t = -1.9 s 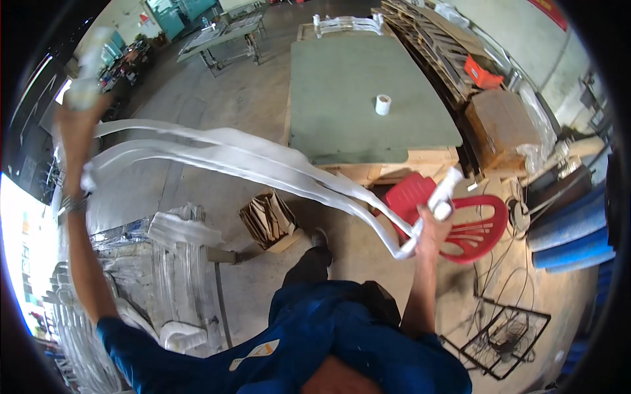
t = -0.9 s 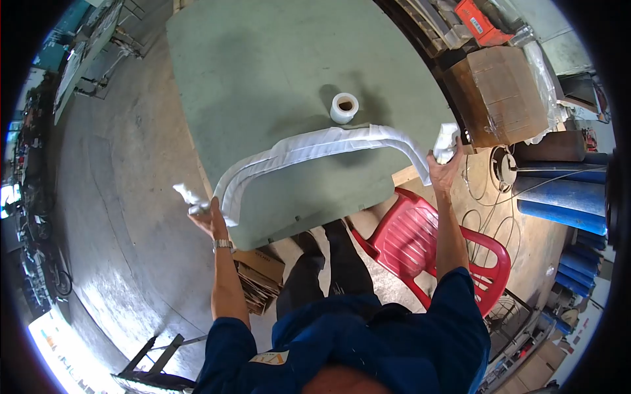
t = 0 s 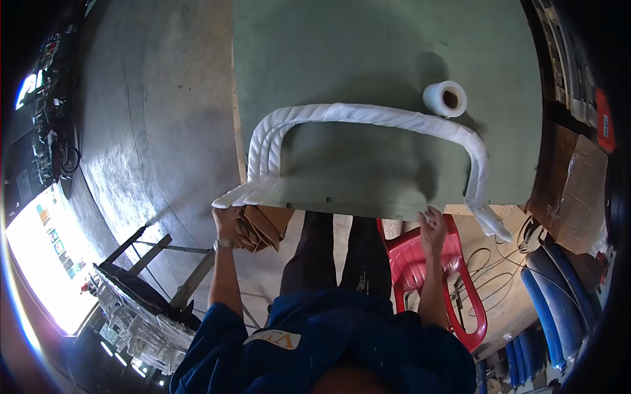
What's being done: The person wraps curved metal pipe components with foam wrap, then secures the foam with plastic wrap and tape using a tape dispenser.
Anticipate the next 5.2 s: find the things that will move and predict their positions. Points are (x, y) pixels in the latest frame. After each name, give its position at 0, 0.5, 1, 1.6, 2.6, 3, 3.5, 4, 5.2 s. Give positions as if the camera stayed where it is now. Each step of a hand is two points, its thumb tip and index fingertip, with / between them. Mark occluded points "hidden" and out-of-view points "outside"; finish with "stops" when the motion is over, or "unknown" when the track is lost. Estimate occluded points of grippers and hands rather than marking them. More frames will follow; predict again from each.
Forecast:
bundle of curved foam-wrapped pipes: (365, 114) (372, 115) (375, 103) (384, 113) (379, 101) (379, 98) (380, 98) (381, 100) (374, 102)
left hand: (238, 199)/(233, 192) (268, 163)/(264, 149) (246, 144)/(243, 133) (264, 150)/(259, 136) (262, 140)/(259, 130) (263, 138)/(259, 128) (257, 137)/(252, 134) (248, 136)/(242, 135) (258, 147)/(245, 147)
right hand: (425, 213)/(435, 206) (468, 184)/(488, 175) (477, 156)/(490, 159) (466, 171)/(485, 170) (477, 150)/(489, 153) (473, 146)/(486, 149) (477, 133)/(489, 143) (469, 140)/(477, 150) (467, 136)/(480, 136)

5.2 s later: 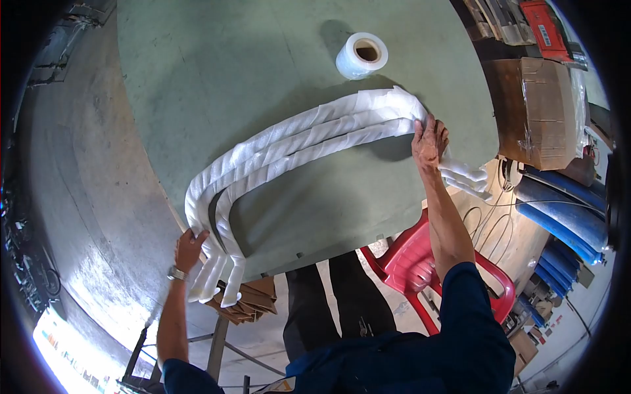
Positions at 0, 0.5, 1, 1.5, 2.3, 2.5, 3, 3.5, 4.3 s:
bundle of curved foam-wrapped pipes: (301, 136) (306, 132) (338, 125) (347, 125) (368, 127) (366, 127) (375, 129) (349, 128) (287, 150)
left hand: (204, 233)/(193, 238) (328, 157)/(317, 103) (331, 155)/(322, 105) (333, 155)/(325, 104) (344, 148)/(331, 100) (344, 150)/(331, 102) (344, 153)/(341, 105) (314, 155)/(308, 113) (235, 271)/(224, 271)
right hand: (415, 123)/(429, 116) (418, 122)/(431, 117) (371, 148)/(364, 97) (397, 188)/(418, 162) (446, 175)/(460, 182) (437, 177)/(466, 184) (444, 164)/(476, 185) (442, 177)/(455, 172) (448, 164)/(472, 179)

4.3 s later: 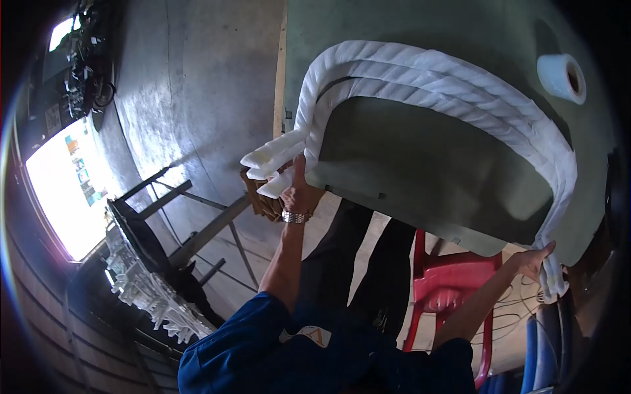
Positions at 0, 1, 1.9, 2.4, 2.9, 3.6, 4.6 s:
bundle of curved foam-wrapped pipes: (454, 91) (455, 90) (466, 85) (460, 80) (462, 77) (461, 85) (492, 104)
left hand: (304, 165)/(291, 158) (304, 177)/(298, 165) (302, 149)/(284, 116) (300, 135)/(285, 117) (314, 149)/(306, 139) (319, 157)/(307, 151) (476, 119)/(503, 72)
right hand: (553, 236)/(554, 268) (542, 274)/(552, 260) (542, 268)/(551, 254) (539, 265)/(548, 254) (535, 268)/(546, 257) (534, 268)/(544, 256) (537, 266)/(553, 261)

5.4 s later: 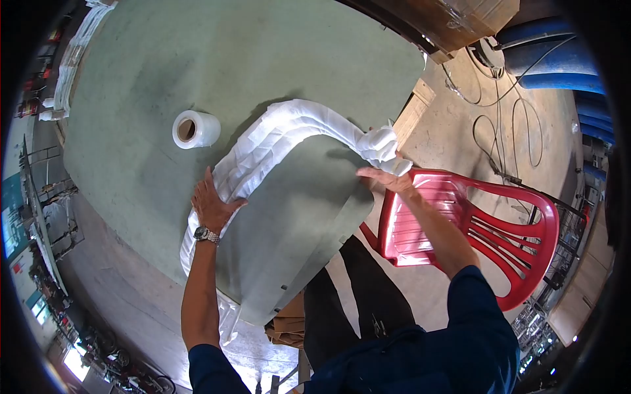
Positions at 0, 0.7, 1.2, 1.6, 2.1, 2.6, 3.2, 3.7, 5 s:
bundle of curved foam-wrapped pipes: (240, 167) (243, 169) (216, 184) stops
red plastic chair: (456, 219) (456, 219) (439, 218) (446, 230) (437, 268) (381, 277) (390, 249) (385, 267) (385, 267)
left hand: (245, 203)/(209, 167) (245, 202)/(209, 171) (294, 254)/(278, 243) (347, 337)/(349, 329) (347, 351)/(348, 345) (378, 308)/(373, 275) (388, 272)/(379, 254) (380, 270)/(372, 262) (322, 324)/(313, 330)
right hand: (358, 178)/(365, 147) (358, 167)/(367, 150) (427, 185)/(444, 164) (433, 201)/(437, 171) (426, 246)/(449, 225) (416, 232)/(425, 212) (416, 206)/(420, 198) (419, 208)/(418, 204) (379, 243)/(378, 234)

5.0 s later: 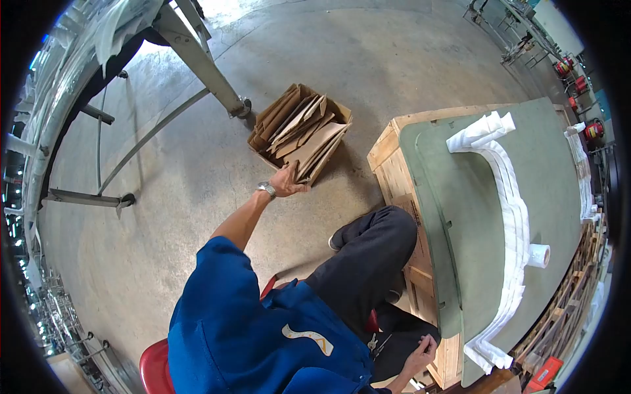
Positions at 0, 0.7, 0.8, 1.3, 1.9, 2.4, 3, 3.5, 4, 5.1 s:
creased brown cardboard sheet: hidden (288, 106) (289, 101) (375, 198) (424, 333) (413, 332) (413, 330) (415, 338) (413, 334) (405, 325)
left hand: (307, 184)/(295, 160) (270, 118)/(269, 117) (265, 113)/(263, 113) (334, 178)/(340, 173) (440, 321)/(442, 313) (434, 325)/(435, 318) (434, 322)/(434, 316) (434, 331)/(435, 325) (433, 330)/(433, 323) (425, 324)/(422, 318)
right hand: (428, 338)/(428, 336) (429, 334)/(428, 334) (429, 334)/(429, 333) (440, 323)/(447, 319) (432, 340)/(442, 334) (425, 336)/(436, 330) (427, 333)/(435, 326) (429, 334)/(436, 328) (425, 332)/(431, 326) (423, 327)/(428, 321)

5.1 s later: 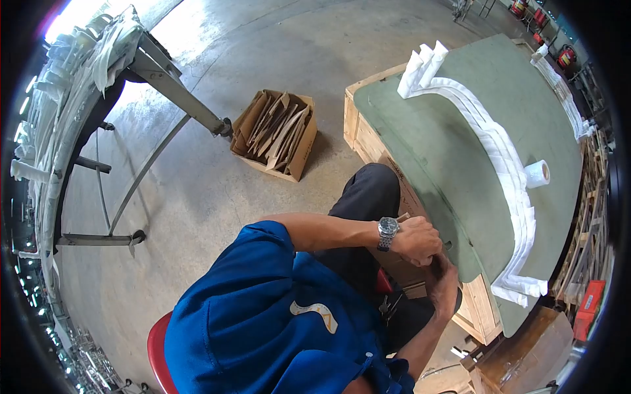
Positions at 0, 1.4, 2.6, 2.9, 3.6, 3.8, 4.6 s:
creased brown cardboard sheet: (406, 264) (269, 109) hidden hidden hidden hidden hidden
brown cardboard sheet: hidden hidden (273, 91) (378, 194) (414, 259) (409, 270) (487, 321)
left hand: (426, 257)/(422, 252) (253, 124)/(253, 121) (225, 90)/(227, 98) (348, 145)/(343, 146) (430, 235)/(428, 233) (430, 233)/(425, 232) (464, 118)/(445, 116)
right hand: (427, 262)/(430, 255) (391, 249)/(396, 246) (413, 211)/(418, 203) (401, 179)/(416, 158) (428, 248)/(437, 249) (424, 253)/(435, 252) (484, 334)/(488, 323)

